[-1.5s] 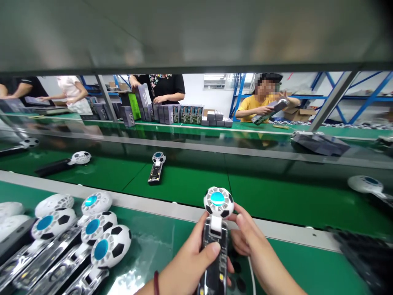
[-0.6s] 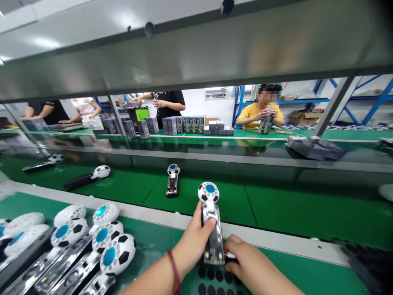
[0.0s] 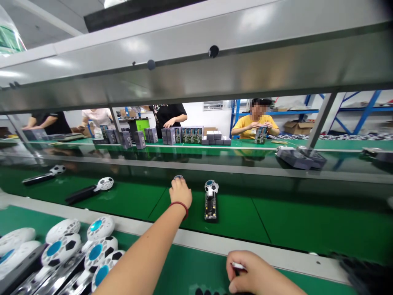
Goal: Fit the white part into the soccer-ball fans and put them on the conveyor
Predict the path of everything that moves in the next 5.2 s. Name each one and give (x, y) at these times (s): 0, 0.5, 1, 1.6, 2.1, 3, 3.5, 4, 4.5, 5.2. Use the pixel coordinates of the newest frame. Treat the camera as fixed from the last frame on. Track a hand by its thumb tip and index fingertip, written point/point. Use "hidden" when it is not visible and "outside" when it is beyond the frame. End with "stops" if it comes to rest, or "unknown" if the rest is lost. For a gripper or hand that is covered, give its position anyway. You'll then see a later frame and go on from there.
soccer-ball handheld fan: (179, 182) (201, 221) (212, 262) (209, 257) (209, 258) (190, 248) (193, 251) (193, 251) (192, 251) (181, 239)
white charging cable: (238, 266) (246, 247) (231, 269) (231, 280) outside (221, 276) (219, 274) (216, 272) (216, 270) (231, 245)
round black sticker: hidden (229, 254) (214, 281) (214, 286) hidden hidden (202, 272) (201, 271) (201, 269) (188, 247)
left hand: (194, 188)/(189, 179) (210, 220)/(203, 217) outside/(202, 250) outside/(203, 253) outside/(203, 255) (201, 256)/(200, 244) (194, 249)/(197, 241) (194, 250)/(194, 243) (193, 248)/(198, 243) (183, 235)/(188, 234)
right hand: (237, 292)/(233, 284) (232, 248)/(234, 249) (221, 276)/(219, 280) (224, 287)/(222, 293) outside (225, 279)/(220, 284) (223, 276)/(217, 283) (220, 273)/(216, 283) (218, 271)/(216, 278) (230, 248)/(230, 255)

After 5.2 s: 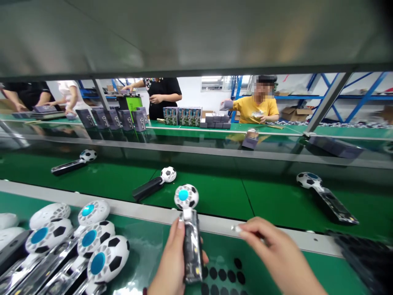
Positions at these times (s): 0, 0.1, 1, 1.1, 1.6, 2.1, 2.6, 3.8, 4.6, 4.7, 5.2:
soccer-ball handheld fan: (190, 232) (191, 227) (252, 196) stops
soccer-ball handheld fan: (155, 184) (155, 184) (175, 183) (177, 183) (211, 231) (209, 236) (212, 247) (210, 245) (211, 246) (214, 245) (215, 248)
white charging cable: (237, 229) (241, 221) (238, 250) (239, 253) (247, 233) (250, 223) (230, 245) hidden (225, 255) stops
round black sticker: hidden hidden hidden hidden hidden (233, 227) (212, 248) (210, 247) (208, 249) (210, 251) (213, 254)
left hand: (186, 219)/(189, 217) (188, 216)/(186, 213) (175, 182)/(172, 180) (181, 182)/(178, 181) (205, 220)/(200, 213) (214, 230)/(201, 217) (202, 226)/(204, 216) (215, 236)/(209, 220) (200, 228)/(212, 223) (203, 227)/(208, 219) (201, 229)/(206, 218)
right hand: (236, 231)/(235, 238) (240, 222)/(238, 225) (245, 270)/(238, 266) (246, 275)/(240, 269) (238, 248)/(238, 241) (233, 224)/(233, 226) (218, 246)/(213, 252) (237, 224)/(243, 248) (226, 239)/(232, 262) (226, 239)/(231, 262) (224, 241)/(227, 261)

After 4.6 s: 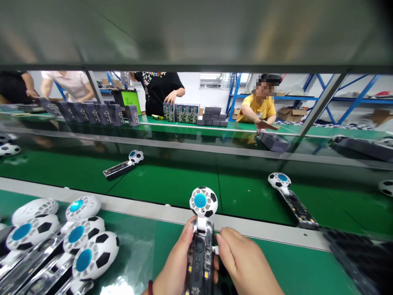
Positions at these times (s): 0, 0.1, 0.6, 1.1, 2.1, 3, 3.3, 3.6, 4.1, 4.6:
soccer-ball handheld fan: (292, 199) (292, 199) (292, 199) (318, 200) outside outside stops
soccer-ball handheld fan: (201, 241) (204, 240) (205, 243) (202, 184) (234, 186) stops
soccer-ball handheld fan: (123, 165) (123, 165) (123, 165) (123, 165) (155, 168) (209, 285) (216, 286) (214, 282) (215, 289) hidden
white charging cable: (216, 250) (217, 250) (218, 250) hidden hidden (262, 266) (232, 269) (242, 257) (243, 253) (249, 259)
round black sticker: hidden hidden hidden hidden hidden (244, 275) (215, 271) hidden hidden hidden
left hand: (192, 223)/(205, 219) (195, 222)/(201, 215) (194, 225)/(199, 214) (196, 175)/(194, 175) (166, 163)/(165, 165) (226, 278)/(197, 228) (230, 289)/(200, 230) (228, 290)/(201, 230) (226, 288)/(199, 230) (224, 289)/(203, 232)
right hand: (218, 234)/(223, 257) (218, 234)/(223, 257) (217, 236)/(218, 256) (297, 201)/(315, 198) outside/(318, 271) (242, 270)/(244, 275) (221, 269)/(215, 275) (225, 258)/(228, 262) (225, 252)/(230, 256) (237, 233)/(235, 240)

